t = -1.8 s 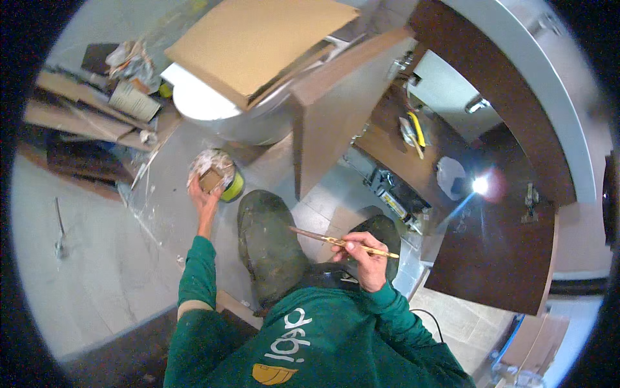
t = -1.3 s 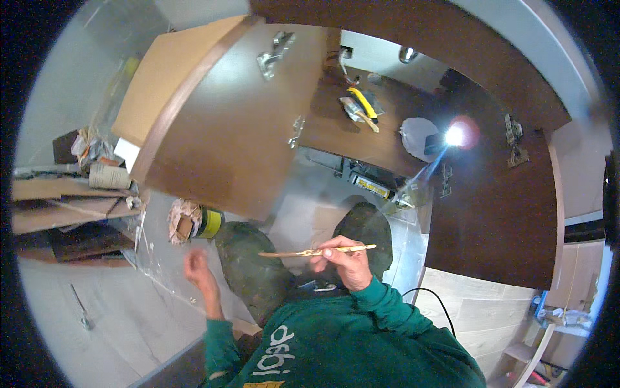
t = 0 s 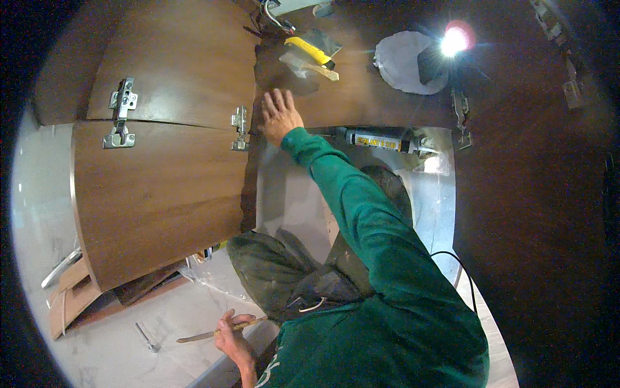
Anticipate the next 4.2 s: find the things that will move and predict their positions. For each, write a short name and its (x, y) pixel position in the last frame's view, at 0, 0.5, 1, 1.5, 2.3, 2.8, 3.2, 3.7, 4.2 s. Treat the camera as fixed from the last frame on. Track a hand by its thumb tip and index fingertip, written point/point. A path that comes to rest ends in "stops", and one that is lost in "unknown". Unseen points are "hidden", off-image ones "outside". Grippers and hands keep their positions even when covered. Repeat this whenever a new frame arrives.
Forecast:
thin paintbrush with yellowish handle: (223, 331) (223, 321) (223, 326) (223, 322) (227, 309) (227, 308) (230, 308) (231, 308) (234, 305)
black phone with flashlight on: (438, 58) (438, 58) (438, 58) (438, 58) (446, 56) (445, 50) (446, 40) (442, 42) (448, 58)
left hand: (219, 320)/(232, 310) (223, 309)/(237, 301) (223, 314)/(236, 307) (224, 311)/(237, 303) (224, 299)/(241, 291) (226, 298)/(241, 291) (230, 297)/(245, 291) (230, 298)/(245, 290) (235, 294)/(251, 288)
right hand: (259, 128)/(262, 104) (283, 166)/(279, 155) (262, 149)/(260, 138) (255, 126)/(252, 118) (426, 72)/(443, 73) (419, 60)/(439, 59) (431, 52)/(440, 66) (422, 46)/(425, 60) (424, 62)/(433, 73)

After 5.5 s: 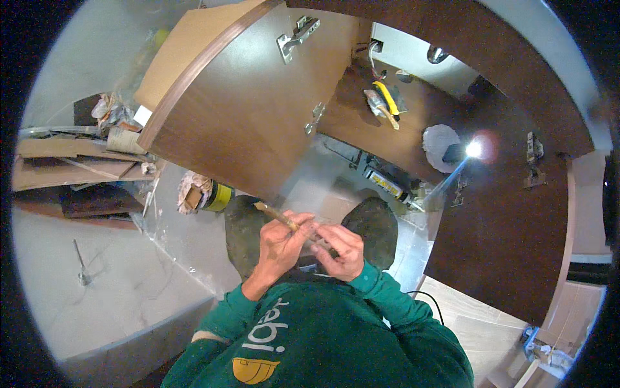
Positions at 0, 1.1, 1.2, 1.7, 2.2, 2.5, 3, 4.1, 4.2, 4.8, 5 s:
thin paintbrush with yellowish handle: (295, 227) (260, 231) (259, 230) (231, 224) (200, 200) (172, 157) (182, 58) (199, 75) (202, 72) (213, 68) (220, 69)
small cardboard paint tray: (193, 197) (189, 202) (193, 199) (197, 198) (184, 204) (140, 194) (160, 75) (163, 82) stops
white sheets: (142, 115) (142, 115) (142, 115) (142, 115) (142, 115) (142, 115) (142, 115) (168, 124) (166, 125) (149, 156) (148, 156)
large tan cardboard sheet: (184, 48) (184, 48) (184, 48) (184, 48) (184, 48) (184, 48) (184, 48) (184, 48) (184, 48) (172, 80) (176, 80)
left hand: (314, 225)/(311, 216) (204, 213)/(183, 203) (208, 207)/(185, 192) (210, 207)/(193, 197) (200, 208)/(184, 200) (157, 201)/(142, 196) (179, 82)/(165, 75) (171, 112)/(159, 122) (170, 115)/(158, 124) (151, 153)/(150, 156) (164, 147)/(164, 149)
right hand: (319, 242)/(319, 228) (284, 251)/(281, 245) (283, 251)/(281, 244) (255, 245)/(252, 239) (218, 230)/(219, 224) (188, 190)/(190, 184) (188, 88)/(189, 88) (209, 97)/(213, 100) (212, 95)/(215, 98) (221, 93)/(225, 94) (228, 96)/(232, 95)

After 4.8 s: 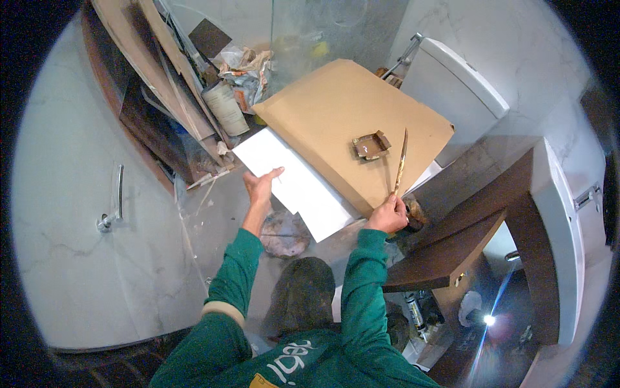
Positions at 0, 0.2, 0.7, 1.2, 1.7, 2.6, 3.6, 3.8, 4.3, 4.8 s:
thin paintbrush with yellowish handle: (401, 167) (407, 175) (416, 174) (404, 174) (396, 173) (403, 178) (413, 180) (416, 182) (419, 186) (401, 181)
white sheets: (295, 184) (296, 184) (253, 190) (148, 145) (196, 162) (186, 221) (175, 150) (174, 145) (167, 139) (171, 139)
large tan cardboard sheet: (354, 131) (359, 136) (368, 132) (365, 131) (370, 137) (369, 135) (370, 135) (369, 135) (362, 136) (366, 132)
left hand: (281, 171)/(272, 169) (301, 180)/(293, 178) (220, 195)/(217, 190) (132, 154)/(121, 150) (180, 157)/(176, 152) (179, 232)/(175, 232) (167, 152)/(162, 154) (167, 145)/(162, 148) (159, 140)/(154, 140) (214, 168)/(211, 170)
right hand: (394, 194)/(392, 194) (398, 202)/(398, 202) (404, 201)/(404, 200) (394, 198)/(392, 199) (388, 204)/(385, 204) (396, 207)/(394, 208) (403, 214)/(404, 212) (406, 217)/(405, 216) (408, 219)/(409, 216) (396, 217)/(396, 214)

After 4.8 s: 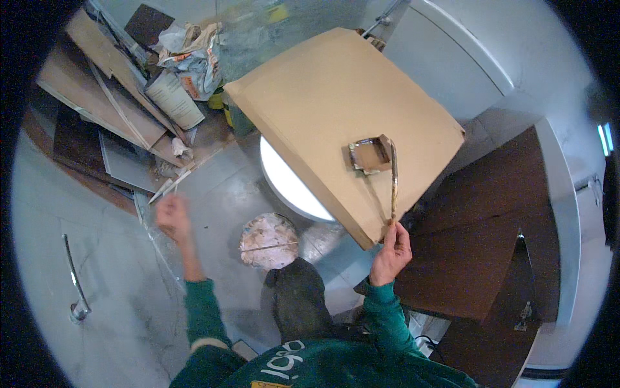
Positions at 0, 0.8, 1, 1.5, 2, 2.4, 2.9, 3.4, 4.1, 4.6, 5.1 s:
thin paintbrush with yellowish handle: (394, 184) (383, 158) (381, 159) (376, 161) (374, 149) (362, 148) (357, 148) (341, 150) (338, 154) (341, 164) (372, 146)
small cardboard paint tray: (370, 154) (370, 154) (370, 154) (370, 154) (378, 167) (369, 192) (369, 192) (369, 192) (369, 192) (355, 169) (357, 150)
large tan cardboard sheet: (349, 128) (352, 125) (352, 125) (352, 125) (352, 125) (352, 125) (342, 117) (325, 115) (332, 122) stops
left hand: (178, 197)/(176, 199) (300, 232)/(291, 226) (287, 247)/(279, 240) (282, 253)/(274, 247) (367, 172)/(334, 123) (347, 177)/(311, 135) (269, 110)/(253, 115) (246, 123)/(235, 129) (323, 185)/(295, 154) (340, 169)/(316, 138) (353, 160)/(324, 124)
right hand: (392, 227)/(390, 222) (390, 182)/(399, 177) (385, 183)/(396, 175) (386, 186)/(394, 177) (390, 177)/(395, 165) (379, 170)/(383, 162) (373, 171)/(378, 163) (359, 173)/(365, 162) (353, 178)/(365, 164) (362, 193)/(374, 180) (377, 185)/(379, 177)

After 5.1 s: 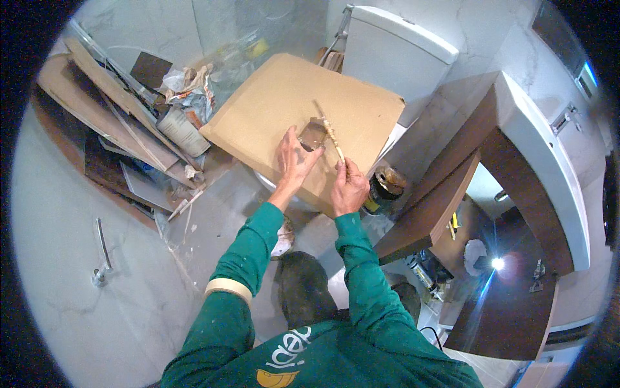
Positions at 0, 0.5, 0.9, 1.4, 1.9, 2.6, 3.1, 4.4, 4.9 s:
thin paintbrush with yellowish handle: (331, 135) (363, 126) (368, 133) (353, 128) (341, 121) (338, 126) stops
small cardboard paint tray: (313, 135) (322, 122) stops
thin wooden stick: (268, 236) (268, 236) (268, 236) (268, 236) (268, 236) (268, 236) (271, 240) (273, 232) (266, 223)
left hand: (321, 150)/(294, 126) (310, 123)/(294, 108) (299, 120)/(290, 104) (294, 115)/(288, 100) (288, 118)/(280, 103) (264, 239)/(263, 233) (269, 246)/(266, 242) (261, 237)/(262, 231) (259, 238)/(258, 233)
right hand: (342, 165)/(344, 160) (360, 155)/(358, 156) (362, 159)/(363, 160) (350, 159)/(354, 159) (350, 142)/(355, 144) (334, 169)/(347, 155) (365, 303)/(364, 293) (419, 298)/(420, 295) (386, 305)/(384, 300)

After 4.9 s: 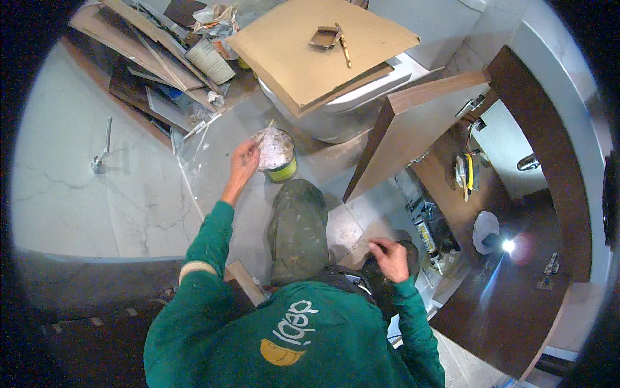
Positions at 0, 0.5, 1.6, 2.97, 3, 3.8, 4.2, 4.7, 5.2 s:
thin wooden stick: (263, 133) (314, 174) (298, 171) (264, 147) (268, 145) (254, 143) (244, 141) (272, 162) (278, 167)
stained white rag: (273, 148) (273, 148) (252, 185) (338, 246) (341, 251) (406, 281) (384, 265) (296, 216) (306, 216)
black and yellow tin can: (281, 168) (281, 168) (281, 168) (276, 162) (277, 162) (254, 163) (245, 178) (273, 183) (266, 189)
left hand: (256, 149)/(256, 145) (285, 185)/(286, 181) (251, 175)/(260, 175) (260, 144)/(256, 135) (266, 147)/(261, 138) (243, 143)/(242, 147) (233, 151)/(223, 152) (252, 199)/(246, 178) (258, 200)/(250, 186)
right hand: (371, 245)/(372, 241) (308, 184)/(304, 186) (292, 182)/(296, 176) (332, 245)/(335, 223) (339, 251)/(340, 229) (412, 267)/(414, 254) (382, 246)/(382, 235) (290, 221)/(289, 208) (301, 222)/(300, 210)

